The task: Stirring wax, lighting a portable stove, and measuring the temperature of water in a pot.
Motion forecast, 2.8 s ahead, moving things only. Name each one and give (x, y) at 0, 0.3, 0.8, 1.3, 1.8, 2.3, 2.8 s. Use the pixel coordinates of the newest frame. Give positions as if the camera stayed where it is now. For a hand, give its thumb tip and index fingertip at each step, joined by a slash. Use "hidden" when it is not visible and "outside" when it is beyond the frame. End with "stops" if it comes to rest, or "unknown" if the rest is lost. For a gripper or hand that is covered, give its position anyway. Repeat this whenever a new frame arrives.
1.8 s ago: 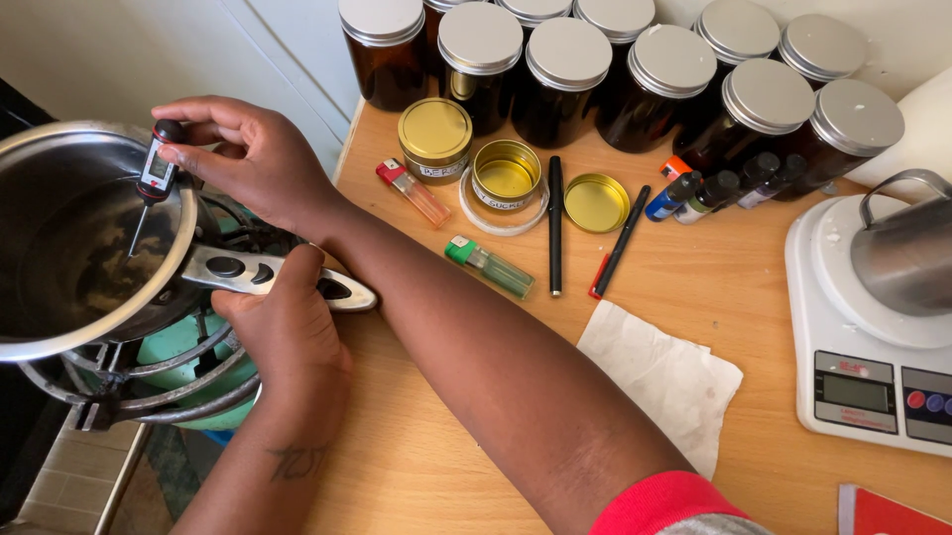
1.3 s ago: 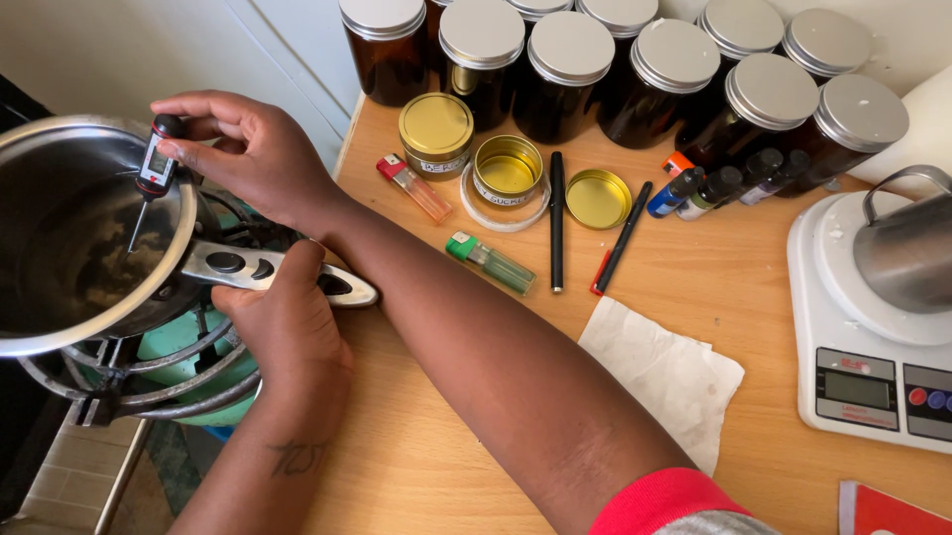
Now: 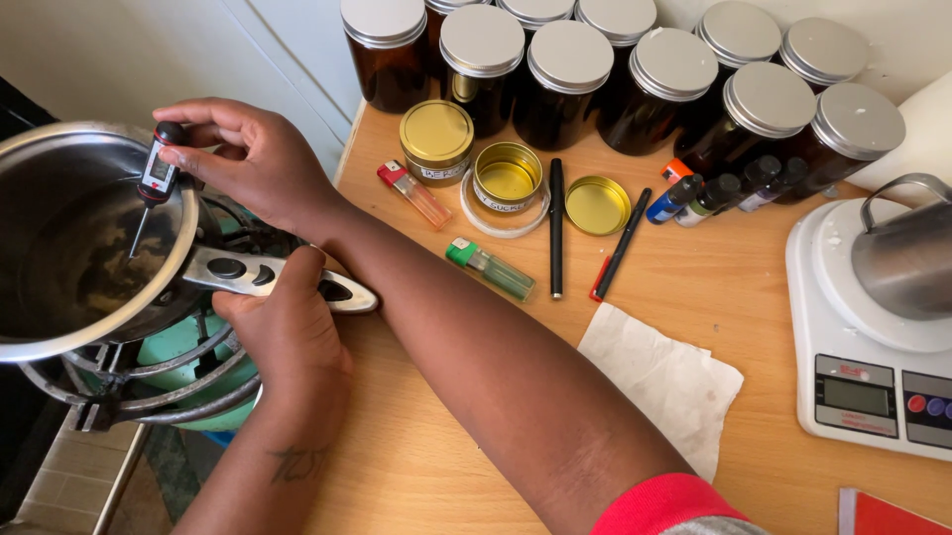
digital probe thermometer: (158, 178) (159, 178) (159, 178) (43, 87) outside hidden hidden
stainless steel saucepan: (83, 241) (83, 241) (85, 241) (78, 241) (76, 249) (82, 274) (84, 285)
right hand: (165, 156)/(152, 115) (165, 157)/(151, 115) (165, 157)/(153, 115) (97, 64)/(89, 34) (18, 206)/(12, 164) outside outside

